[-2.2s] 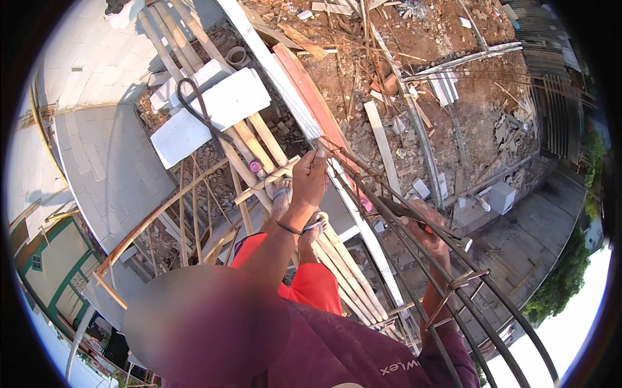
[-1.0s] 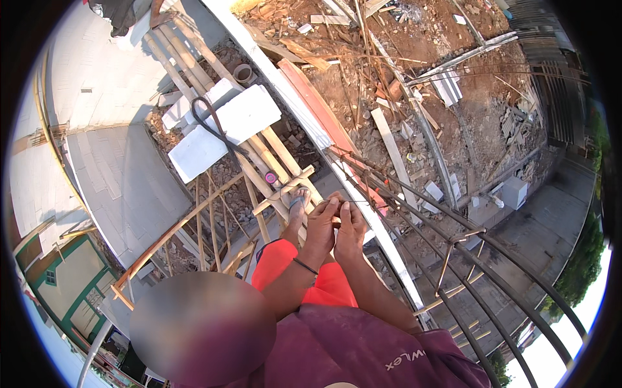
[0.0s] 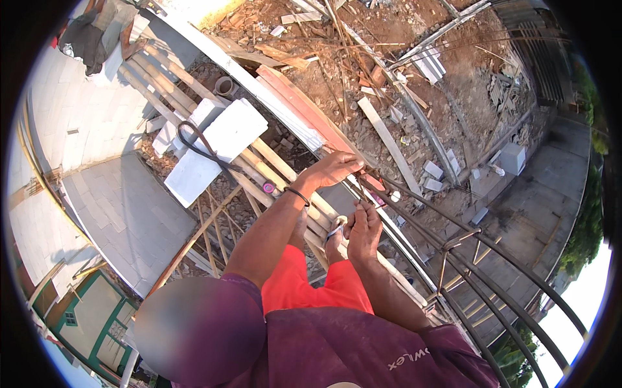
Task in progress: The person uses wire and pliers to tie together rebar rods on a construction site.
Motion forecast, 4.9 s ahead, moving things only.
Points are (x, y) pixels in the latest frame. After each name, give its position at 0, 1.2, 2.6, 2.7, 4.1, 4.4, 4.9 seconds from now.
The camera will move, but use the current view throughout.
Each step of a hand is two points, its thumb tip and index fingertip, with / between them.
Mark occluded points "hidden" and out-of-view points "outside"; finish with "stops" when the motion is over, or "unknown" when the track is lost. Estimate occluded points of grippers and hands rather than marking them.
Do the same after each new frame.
thin tie wire: (360, 188) (355, 188) (346, 186) (348, 186) (350, 181) (363, 193) (360, 175)
left hand: (362, 167)/(363, 169) (369, 169)/(369, 174) (339, 182)/(342, 177) (341, 184)/(345, 178) (341, 175)/(343, 174) (350, 188)/(347, 182) (348, 181)/(345, 178)
right hand: (361, 207)/(354, 204) (358, 200)/(355, 201) (315, 184)/(321, 179) (310, 181)/(319, 175) (348, 183)/(333, 186) (348, 185)/(336, 185) (403, 201)/(409, 181)

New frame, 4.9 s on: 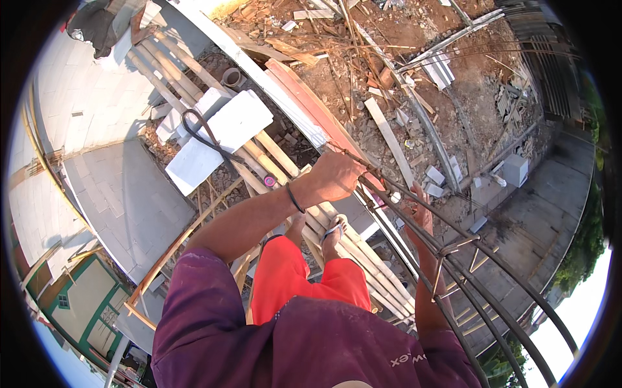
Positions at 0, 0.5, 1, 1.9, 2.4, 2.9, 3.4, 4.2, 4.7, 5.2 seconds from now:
metal pliers with orange and black handles: (381, 187) (381, 187) (409, 179) (342, 260) (317, 216) (318, 208) (316, 195) (316, 195) (316, 183) (312, 181)
thin tie wire: (365, 174) (367, 168) (369, 168) (360, 171) (354, 173) (353, 173) (352, 172) (352, 172) (352, 171) (361, 169)
left hand: (353, 179)/(351, 175) (355, 174)/(357, 169) (355, 175)/(358, 173) (349, 172)/(354, 171) (357, 172)/(352, 174) (351, 174)/(352, 174) (348, 171)/(344, 170) (345, 174)/(339, 175) (341, 178)/(338, 171) (294, 197)/(305, 187)
right hand: (407, 204)/(414, 185) (390, 194)/(382, 178) (408, 183)/(404, 174) (338, 255)/(337, 256) (310, 214)/(304, 208) (304, 202)/(312, 183) (303, 183)/(309, 175) (313, 181)/(315, 173) (314, 165)/(311, 163) (316, 163)/(310, 171)

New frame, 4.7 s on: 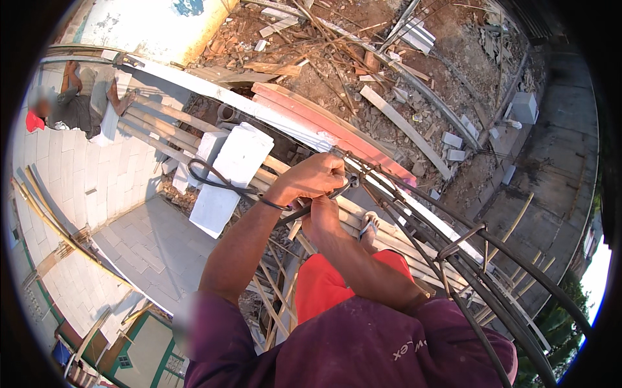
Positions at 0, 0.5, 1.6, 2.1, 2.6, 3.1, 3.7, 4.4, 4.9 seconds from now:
left hand: (342, 186)/(338, 179) (299, 222)/(312, 206) (299, 223)/(305, 228) (297, 232)/(286, 209) (304, 236)/(300, 238) (295, 218)/(296, 210) (310, 232)/(312, 238) (294, 210)/(291, 200) (310, 222)/(301, 216)
right hand: (314, 181)/(312, 180) (313, 181)/(310, 190) (324, 173)/(311, 184) (328, 175)/(315, 190) (328, 176)/(314, 186) (384, 232)/(376, 239) (330, 175)/(320, 193) (435, 238)/(431, 241) (453, 243)/(444, 247)

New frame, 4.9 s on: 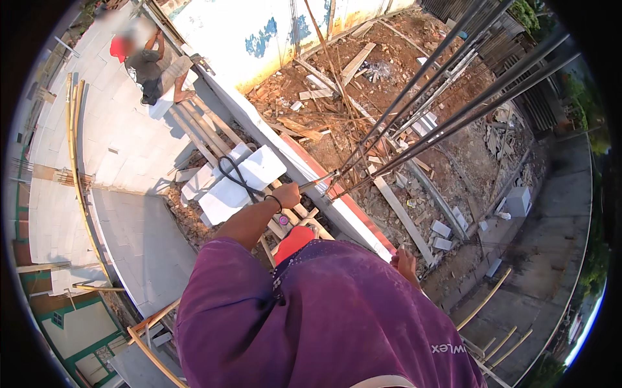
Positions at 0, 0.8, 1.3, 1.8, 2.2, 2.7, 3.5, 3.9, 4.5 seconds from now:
metal pliers with orange and black handles: (307, 183) (308, 188) (314, 186) (379, 239) (421, 130) (429, 123) (451, 201) (409, 275) (415, 282)
left hand: (298, 196)/(293, 194) (290, 194)/(285, 186) (300, 201)/(292, 209) (323, 128)/(326, 126) (431, 78)/(432, 87) (393, 74)/(392, 93) (405, 106)/(402, 103) (378, 122)/(376, 130) (387, 109)/(385, 111)
right hand: (404, 248)/(397, 255) (313, 181)/(300, 186) (311, 180)/(307, 191) (365, 241)/(377, 235) (392, 147)/(429, 134) (396, 144)/(411, 123) (427, 194)/(436, 194) (402, 278)/(405, 287) (408, 284)/(408, 292)

